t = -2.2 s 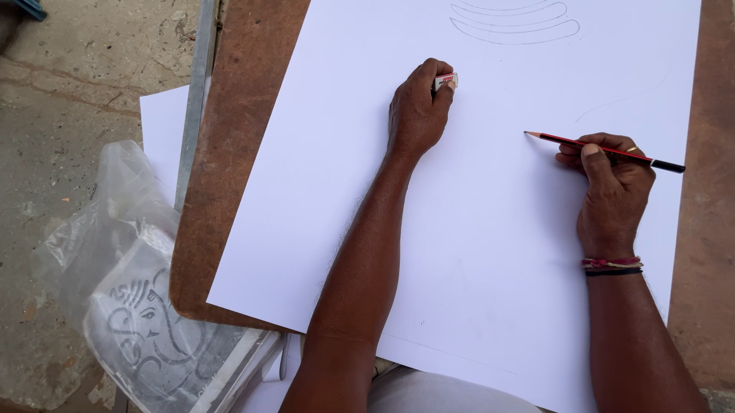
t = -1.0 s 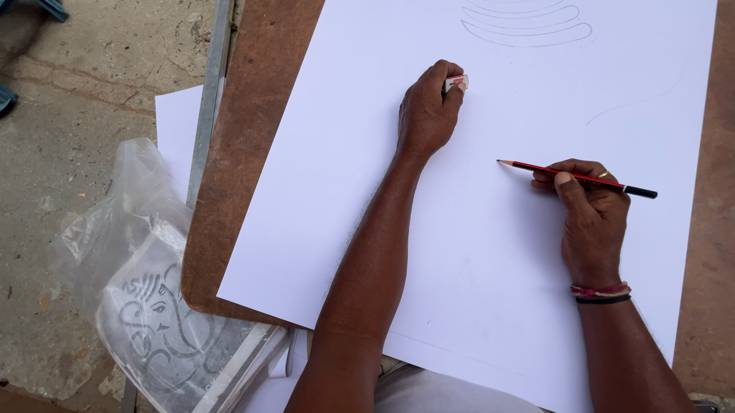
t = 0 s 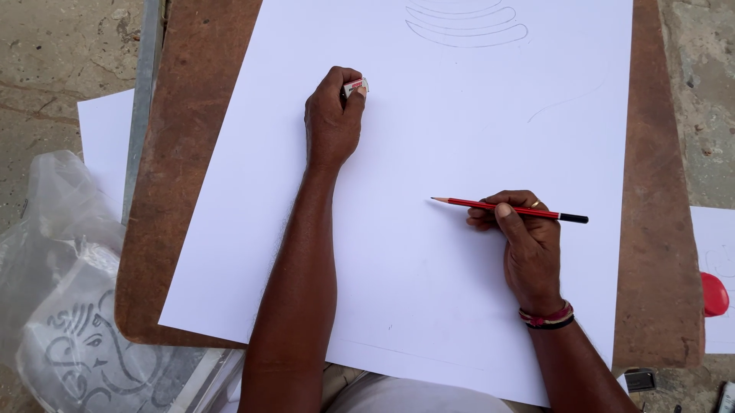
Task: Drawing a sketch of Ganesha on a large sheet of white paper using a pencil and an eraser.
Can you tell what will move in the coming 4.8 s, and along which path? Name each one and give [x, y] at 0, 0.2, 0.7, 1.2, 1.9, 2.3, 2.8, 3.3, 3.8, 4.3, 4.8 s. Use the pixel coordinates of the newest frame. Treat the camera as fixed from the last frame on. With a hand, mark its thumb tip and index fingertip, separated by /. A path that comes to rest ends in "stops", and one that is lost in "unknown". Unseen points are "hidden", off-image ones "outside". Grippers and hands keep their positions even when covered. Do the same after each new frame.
red and black pencil: [510, 209] [490, 216] [485, 205] [481, 213] [479, 216] [484, 203] [495, 193] [512, 181] [534, 164] [556, 147] [568, 136]
left hand: [358, 89]/[360, 83] [357, 89]/[358, 83] [356, 92]/[357, 84] [357, 92]/[358, 85] [356, 93]/[357, 85] [356, 94]/[356, 87] [356, 97]/[357, 89] [356, 100]/[357, 92] stops
right hand: [503, 203]/[489, 203] [481, 211]/[472, 206] [474, 207]/[466, 205] [469, 215]/[459, 213] [467, 216]/[458, 215] [472, 203]/[461, 203] [484, 191]/[475, 188] [501, 175]/[492, 175] [523, 156]/[516, 158] [544, 140]/[538, 141] [557, 129]/[551, 129]

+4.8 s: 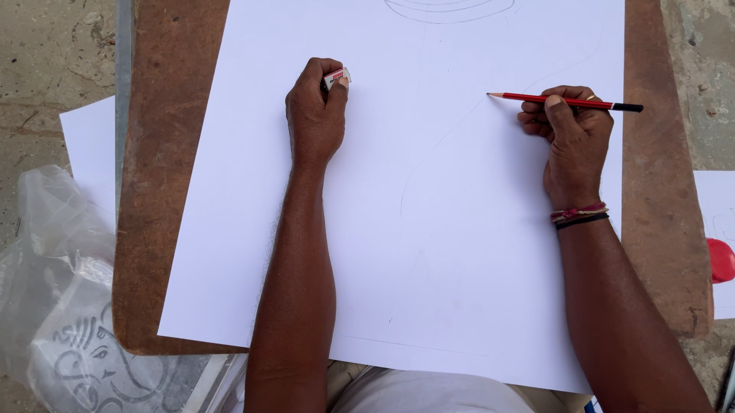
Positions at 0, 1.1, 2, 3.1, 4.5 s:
red and black pencil: [565, 101] [584, 69] [584, 21] [581, 21] [571, 67]
right hand: [554, 94]/[547, 95] [572, 63]/[565, 64] [574, 15]/[567, 17] [571, 16]/[563, 17] [560, 63]/[552, 64]

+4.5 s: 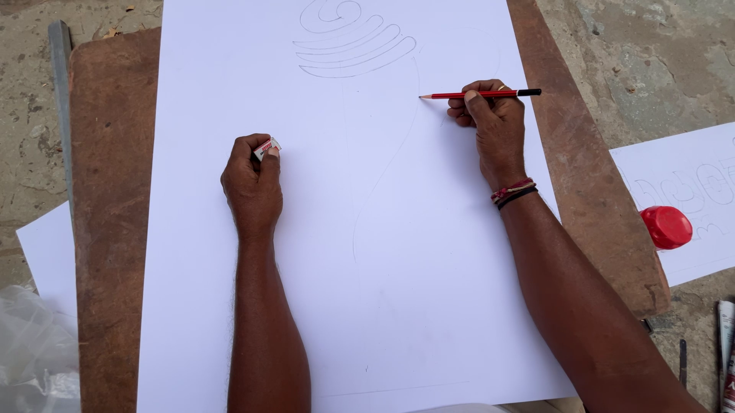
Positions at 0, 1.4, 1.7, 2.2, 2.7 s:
red and black pencil: [480, 94] [471, 62] [470, 63] stops
right hand: [470, 92]/[463, 94] [462, 59]/[455, 61] [460, 59]/[454, 62] [457, 61]/[450, 65] [456, 63]/[449, 68]

